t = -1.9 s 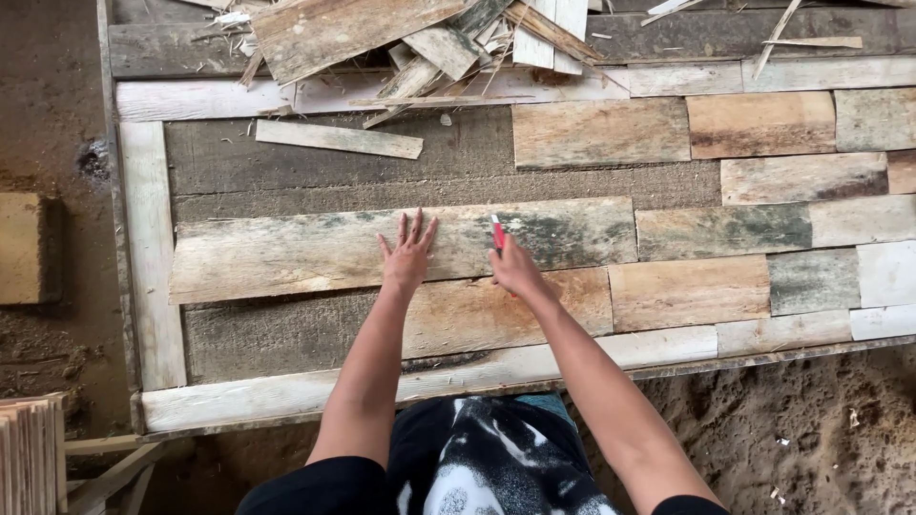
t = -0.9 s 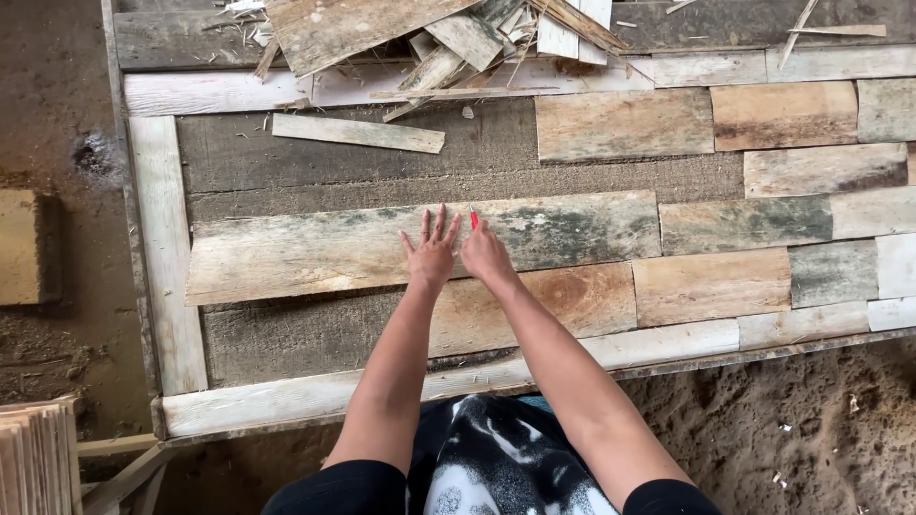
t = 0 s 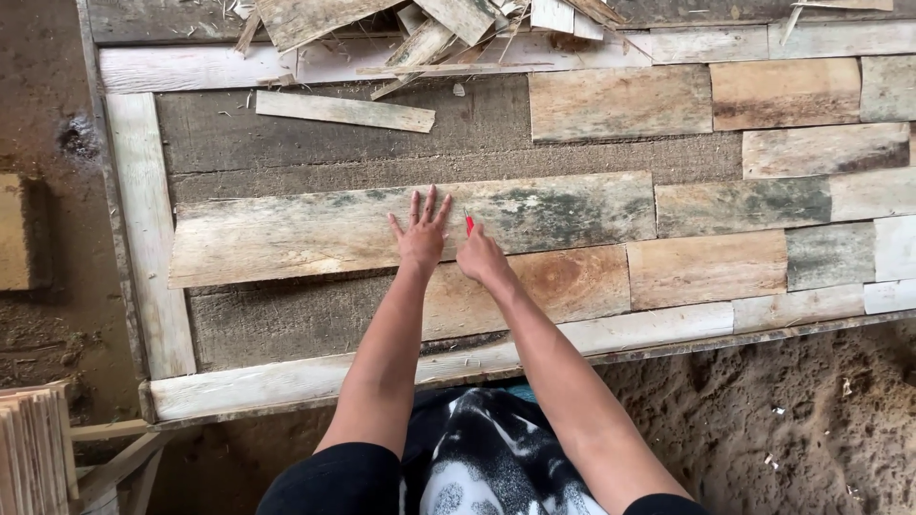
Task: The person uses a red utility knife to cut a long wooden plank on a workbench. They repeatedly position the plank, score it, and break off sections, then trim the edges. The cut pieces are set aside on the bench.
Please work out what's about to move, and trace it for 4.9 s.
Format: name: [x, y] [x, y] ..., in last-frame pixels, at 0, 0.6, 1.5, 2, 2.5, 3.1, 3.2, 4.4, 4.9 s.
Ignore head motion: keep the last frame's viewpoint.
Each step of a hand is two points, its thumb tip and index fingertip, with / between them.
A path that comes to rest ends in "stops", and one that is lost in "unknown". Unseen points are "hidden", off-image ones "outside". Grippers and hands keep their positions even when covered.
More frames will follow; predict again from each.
red utility knife: [469, 226] [477, 268] [542, 220] [585, 212] [581, 218] [584, 242] [584, 242] [512, 211] [445, 225]
long mold-stained wooden plank: [415, 229] [415, 229] [415, 229] [415, 229] [425, 225] [421, 223] [418, 224] [348, 220] [348, 220]
narrow pale wood strip: [345, 112] [345, 112] [345, 112] [346, 116] [366, 133] [364, 195] [361, 195] [305, 207] [345, 216]
left hand: [445, 236]/[449, 198] [443, 236]/[448, 198] [390, 158]/[402, 135] [375, 131]/[390, 111] [418, 143]/[417, 141] [418, 195]/[418, 197] [415, 194]/[415, 197] [283, 135]/[309, 161] [337, 159]/[342, 161]
right hand: [462, 251]/[472, 239] [475, 292]/[480, 279] [526, 239]/[534, 237] [553, 225]/[572, 223] [554, 226]/[569, 225] [555, 243]/[565, 247] [555, 243]/[565, 248] [494, 222]/[497, 216] [419, 241]/[429, 233]

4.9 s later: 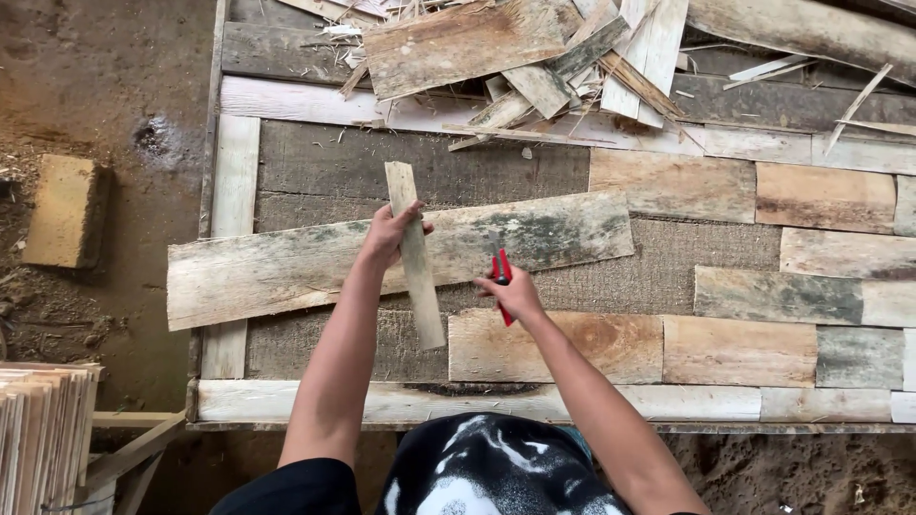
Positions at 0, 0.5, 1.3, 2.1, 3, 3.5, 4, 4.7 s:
red utility knife: [502, 276] [469, 268] [475, 240] stops
narrow pale wood strip: [415, 255] [431, 255] stops
left hand: [418, 203]/[420, 205] [432, 227]/[409, 208] [435, 262]/[430, 226] [441, 265]/[437, 227] stops
right hand: [476, 287]/[485, 280] [448, 285]/[460, 277] [465, 259]/[467, 232] stops

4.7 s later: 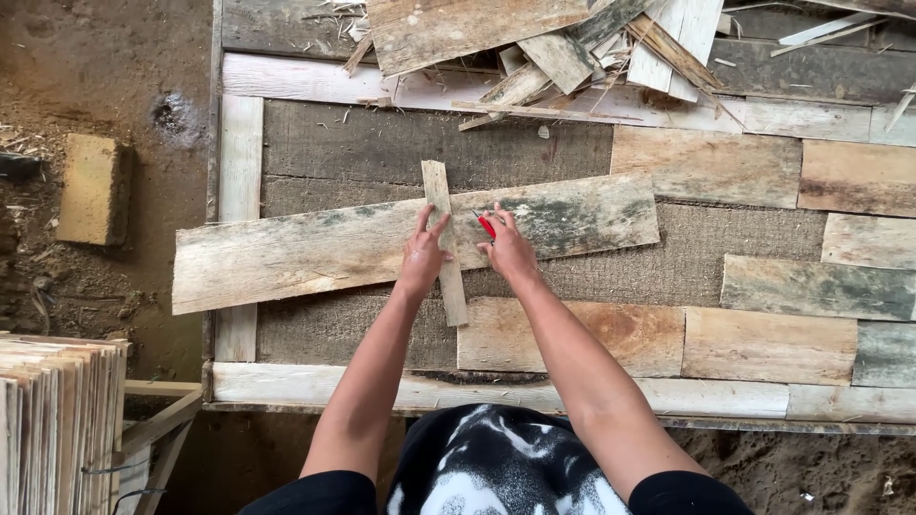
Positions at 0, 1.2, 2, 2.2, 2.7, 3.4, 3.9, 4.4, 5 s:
red utility knife: [485, 226] [486, 226] [486, 227] [487, 224] [456, 212] [450, 215] [457, 276] [462, 232] [446, 216]
left hand: [450, 258]/[449, 218] [445, 261]/[448, 220] [448, 258]/[443, 211] [447, 257]/[441, 210] [431, 242]/[440, 210] [446, 237]/[442, 210] [430, 240]/[441, 209] [440, 254]/[442, 210] [437, 242]/[442, 209]
right hand: [478, 247]/[483, 221] [478, 248]/[483, 218] [481, 261]/[480, 221] [478, 258]/[480, 221] [443, 237]/[459, 234] [441, 238]/[455, 239] [453, 300]/[464, 294] [451, 258]/[462, 251] [436, 239]/[445, 229]

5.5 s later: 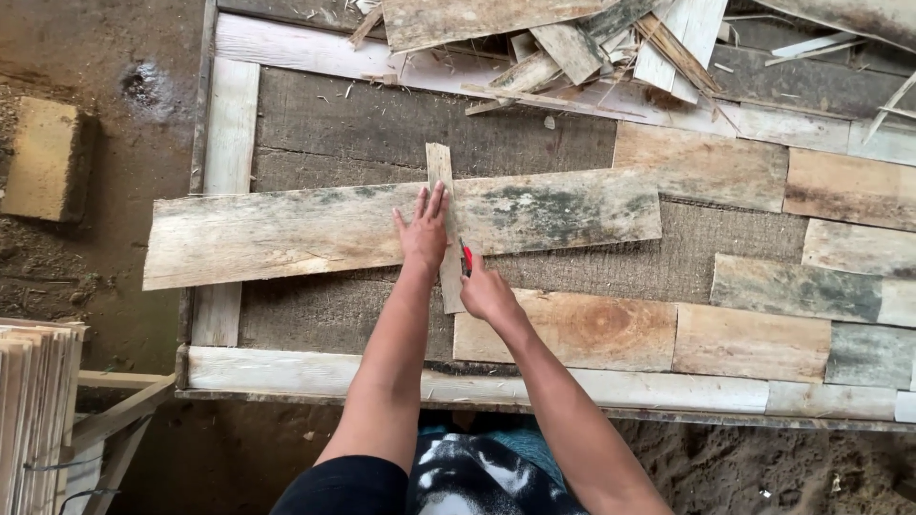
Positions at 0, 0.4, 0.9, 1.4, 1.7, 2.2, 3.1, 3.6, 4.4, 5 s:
red utility knife: [467, 257] [476, 252] [459, 206] [455, 205] [456, 228] [466, 285] [455, 200] [460, 260] [465, 208] [456, 205]
left hand: [446, 245]/[447, 195] [447, 245]/[446, 196] [440, 231]/[448, 196] [450, 225]/[448, 196] [447, 237]/[447, 195] [446, 243]/[447, 193] [446, 234]/[449, 194] [446, 242]/[446, 194] [450, 245]/[446, 194] [441, 230]/[449, 195]
right hand: [455, 278]/[465, 272] [474, 275]/[477, 242] [455, 225]/[459, 193] [450, 223]/[455, 193] [449, 245]/[454, 214] [461, 301]/[462, 271] [450, 222]/[452, 193] [456, 274]/[460, 247] [464, 226]/[467, 195] [448, 225]/[454, 197]

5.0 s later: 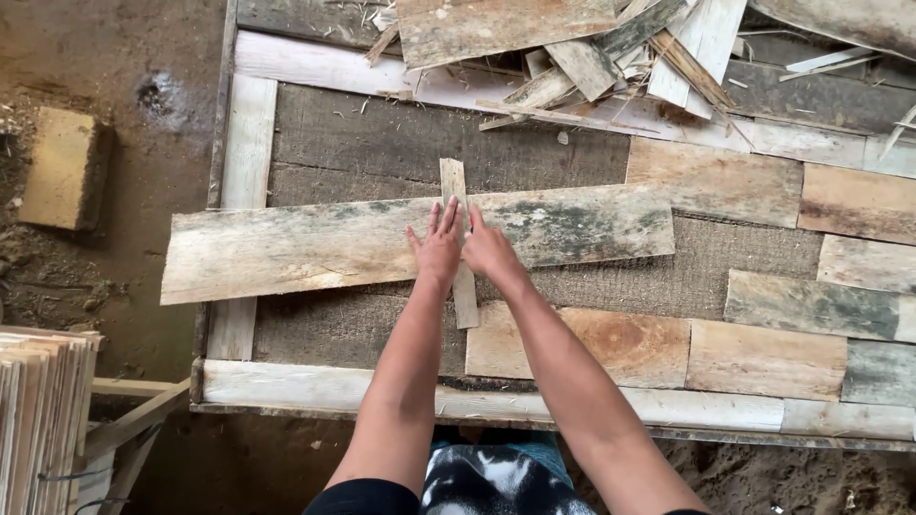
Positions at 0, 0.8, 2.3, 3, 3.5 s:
red utility knife: [471, 222] [484, 305] [473, 248] [488, 296] [483, 215]
right hand: [463, 242]/[468, 213] [483, 320]/[482, 294] [468, 264]/[471, 238] [481, 308]/[478, 284] [482, 232]/[490, 200]

